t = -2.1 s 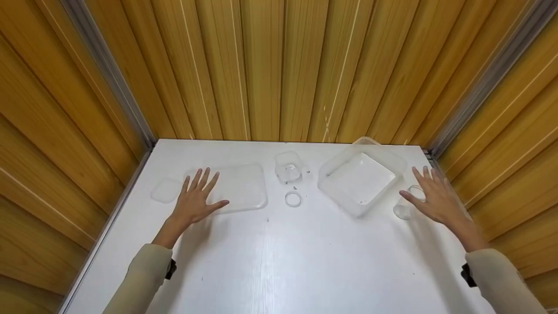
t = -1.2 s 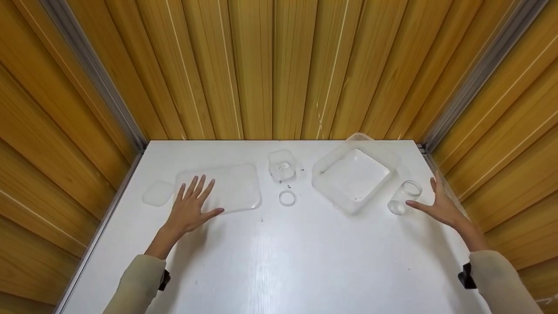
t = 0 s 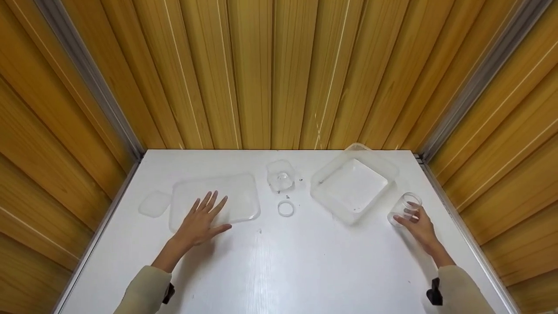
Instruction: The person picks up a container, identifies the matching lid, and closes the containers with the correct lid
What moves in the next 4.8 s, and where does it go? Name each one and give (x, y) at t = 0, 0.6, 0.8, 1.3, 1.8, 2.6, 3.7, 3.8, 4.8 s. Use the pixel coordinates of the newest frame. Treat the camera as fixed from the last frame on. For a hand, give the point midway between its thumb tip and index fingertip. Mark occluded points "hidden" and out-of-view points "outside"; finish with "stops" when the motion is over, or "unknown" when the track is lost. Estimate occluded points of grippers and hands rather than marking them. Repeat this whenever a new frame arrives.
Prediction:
clear cylindrical jar: (404, 210) (394, 220) (385, 222) (343, 227) (311, 234) (308, 234) (309, 234) (309, 234) (300, 227)
small round jar lid: (286, 208) (286, 208) (286, 208) (286, 208) (286, 208) (286, 208) (279, 210) (274, 210) (284, 225)
left hand: (233, 214) (231, 216) (230, 218) (236, 221) (248, 220) (286, 210) (287, 213) (283, 214) (293, 229)
right hand: (407, 214) (396, 225) (386, 225) (345, 229) (314, 239) (311, 245) (311, 245) (311, 246) (303, 239)

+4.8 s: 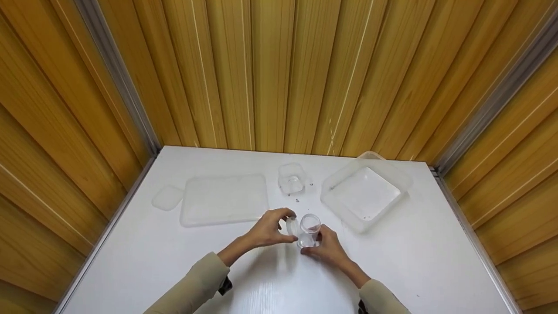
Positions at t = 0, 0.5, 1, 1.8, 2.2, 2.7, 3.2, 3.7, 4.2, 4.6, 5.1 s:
small round jar lid: (292, 227) (304, 220) (310, 222) stops
left hand: (302, 232) (313, 225) (320, 228) (324, 230) (321, 228) (322, 228) (321, 227) stops

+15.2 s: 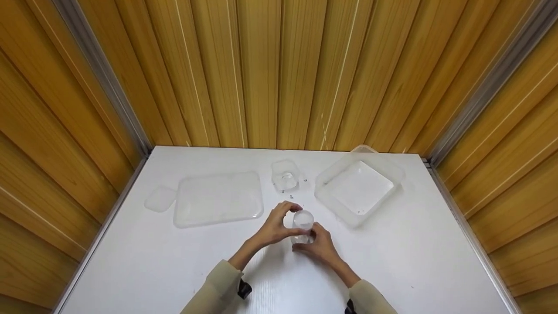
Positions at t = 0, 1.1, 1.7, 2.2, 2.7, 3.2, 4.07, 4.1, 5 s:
left hand: (309, 224) (314, 223) (314, 223) (310, 224) (313, 224) (313, 222) (312, 223) (312, 223) (294, 224)

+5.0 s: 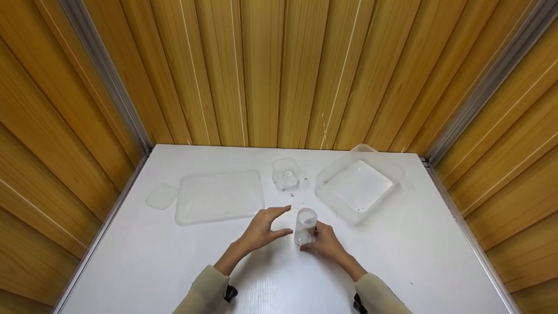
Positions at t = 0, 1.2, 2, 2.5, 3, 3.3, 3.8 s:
clear cylindrical jar: (305, 228) (417, 190) (441, 215) stops
small round jar lid: (307, 217) (426, 181) (451, 206) stops
left hand: (296, 221) (254, 227) (255, 228) (256, 228) (289, 227) (318, 208) unknown
right hand: (306, 239) (413, 202) (440, 226) (445, 234) (421, 238) (395, 221) unknown

